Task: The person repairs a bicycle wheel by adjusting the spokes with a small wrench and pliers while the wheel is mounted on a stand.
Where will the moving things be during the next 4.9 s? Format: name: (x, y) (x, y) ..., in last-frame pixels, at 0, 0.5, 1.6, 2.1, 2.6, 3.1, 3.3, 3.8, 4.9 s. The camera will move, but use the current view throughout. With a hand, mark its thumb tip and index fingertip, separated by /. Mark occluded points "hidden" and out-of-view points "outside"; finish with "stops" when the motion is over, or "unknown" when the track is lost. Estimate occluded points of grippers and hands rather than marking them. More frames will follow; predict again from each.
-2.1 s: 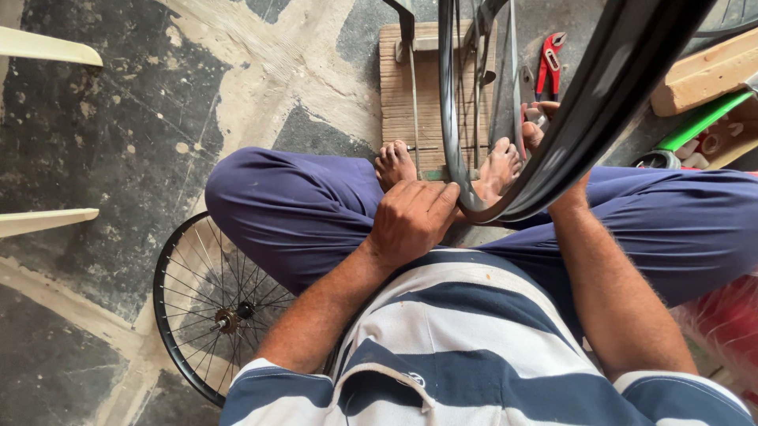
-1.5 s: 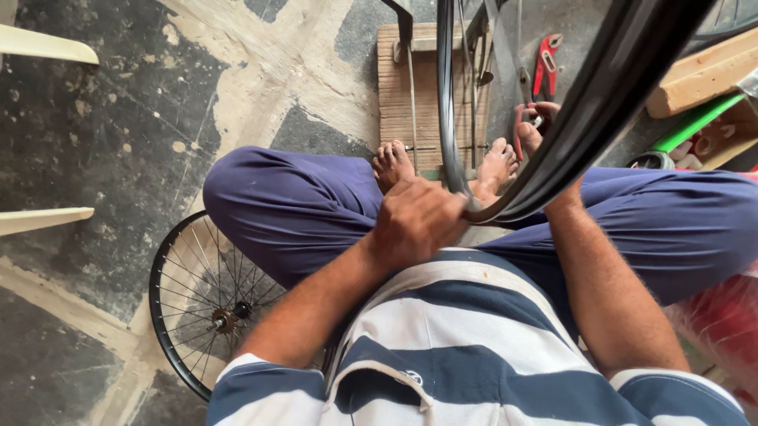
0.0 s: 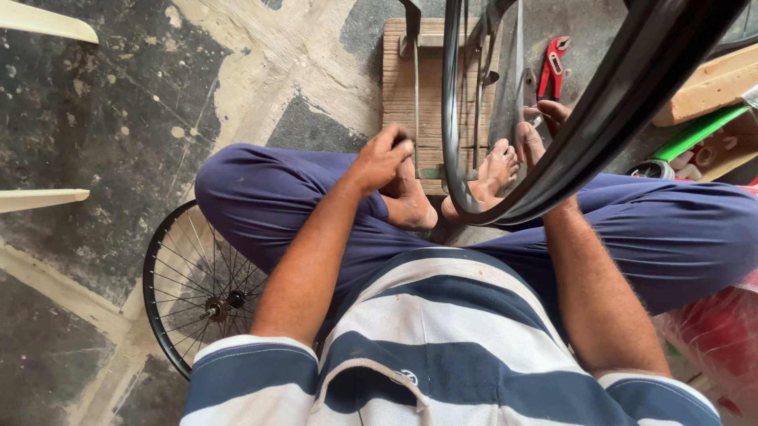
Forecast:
black spoked bicycle wheel: (557, 85) (559, 86) (553, 81) (553, 79) (546, 76) (551, 77) (553, 75) (584, 47) (555, 31)
small metal spoke wrench: (535, 120) (535, 122) (529, 118) (526, 118) (523, 116) (521, 116) (519, 118) (480, 127) (475, 157)
left hand: (412, 139)/(407, 146) (413, 139)/(408, 145) (408, 138)/(407, 147) (406, 142)/(406, 142) (468, 221)/(457, 198) (446, 197)/(443, 175) (444, 192)/(443, 176) (479, 95)/(483, 86) (469, 156)/(493, 142)
right hand: (523, 125)/(541, 106) (525, 126)/(544, 106) (515, 125)/(533, 102) (507, 123)/(531, 99) (506, 123)/(529, 100) (508, 121)/(532, 97) (508, 122)/(525, 103) (480, 133)/(489, 106) (492, 192)/(490, 186)

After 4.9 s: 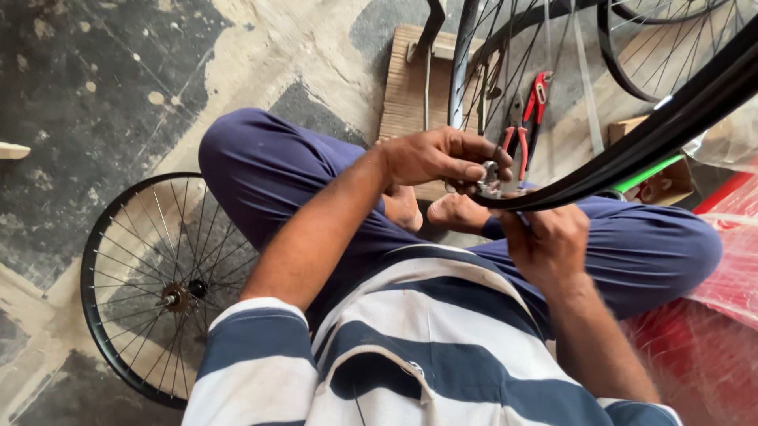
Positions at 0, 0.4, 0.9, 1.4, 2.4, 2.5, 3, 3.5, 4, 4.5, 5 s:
black spoked bicycle wheel: (580, 83) (602, 93) (588, 91) (591, 85) (591, 88) (593, 86) (592, 88) (589, 104) (582, 121) (574, 126) (590, 112)
small metal spoke wrench: (489, 178) (496, 168) (507, 190) (495, 171) (494, 170) (495, 164) (506, 178) (485, 160) (492, 171) (493, 163) (487, 159)
left hand: (486, 175)/(505, 167) (516, 170)/(493, 136) (507, 201)/(525, 179) (496, 129)/(496, 118) (505, 172)/(492, 142) (508, 168)/(497, 133) (509, 195)/(522, 182) (488, 165)/(487, 148) (488, 174)/(500, 162) (513, 179)/(504, 153) (501, 172)/(487, 151)
right hand: (500, 210)/(500, 205) (495, 204)/(491, 193) (530, 225)/(524, 218) (508, 179)/(507, 155) (489, 200)/(496, 186) (487, 198)/(493, 185) (516, 215)/(516, 205) (526, 215)/(526, 209) (528, 213)/(534, 209) (532, 208)/(536, 207) (511, 159)/(507, 144)

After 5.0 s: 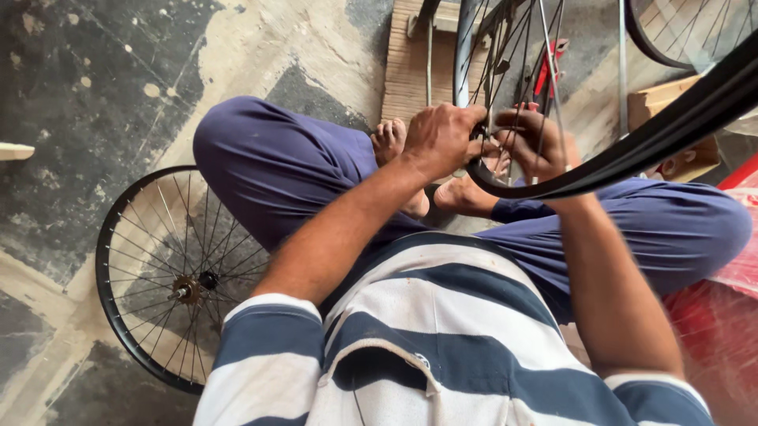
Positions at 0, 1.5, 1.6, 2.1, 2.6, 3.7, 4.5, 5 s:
black spoked bicycle wheel: (586, 77) (579, 72) (583, 72) (587, 63) (583, 62) (583, 60) (588, 75) (570, 85)
small metal spoke wrench: (481, 136) (476, 142) (477, 140) (507, 118) (476, 141) hidden (516, 118) (518, 119)
left hand: (496, 149)/(480, 127) (497, 99)/(485, 50) (496, 97)/(483, 47) (493, 104)/(481, 56) (502, 106)/(496, 65) (494, 107)/(485, 71) (508, 209)/(501, 185) (462, 192)/(464, 167)
right hand: (504, 134)/(500, 118) (495, 117)/(481, 122) (498, 107)/(483, 121) (509, 125)/(505, 106) (485, 136)/(474, 120) (498, 102)/(462, 113) (519, 119)/(521, 104) (525, 118)/(525, 105)

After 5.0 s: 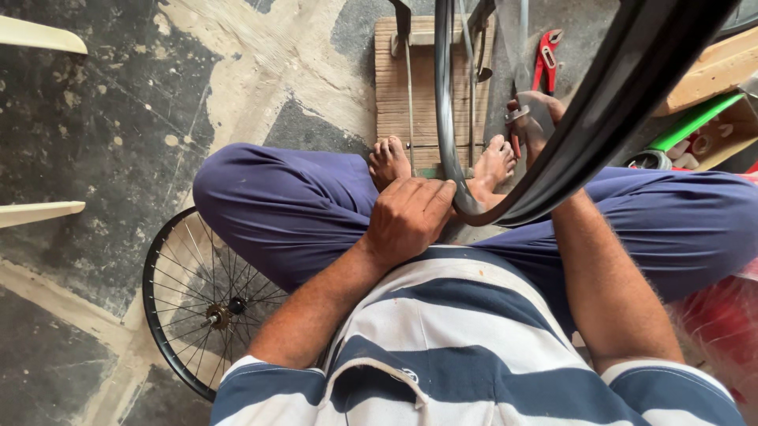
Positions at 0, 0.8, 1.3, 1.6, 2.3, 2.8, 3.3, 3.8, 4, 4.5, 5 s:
black spoked bicycle wheel: (551, 85) (549, 84) (565, 64) (562, 57) (560, 54) (564, 54) (564, 32) (550, 33) (558, 34) (540, 48) (545, 55)
small metal spoke wrench: (516, 115) (515, 113) (480, 141) (489, 145) (480, 138) (482, 144) (484, 150) (486, 158) (487, 148) (466, 127) (480, 143)
left hand: (452, 206)/(451, 182) (454, 215)/(452, 193) (461, 102)/(459, 98) (484, 122)/(477, 110) (483, 110)/(477, 108) (492, 128)/(478, 126) (494, 121)/(476, 100) (486, 171)/(499, 166) (491, 162)/(483, 147) (473, 137)/(472, 115) (496, 148)/(474, 134)
right hand: (524, 113)/(523, 99) (515, 116)/(514, 98) (483, 144)/(479, 128) (490, 146)/(486, 127) (492, 138)/(483, 124) (487, 146)/(490, 132) (472, 175)/(481, 160) (497, 199)/(496, 187) (493, 192)/(493, 183) (495, 191)/(498, 182) (486, 196)/(494, 176)

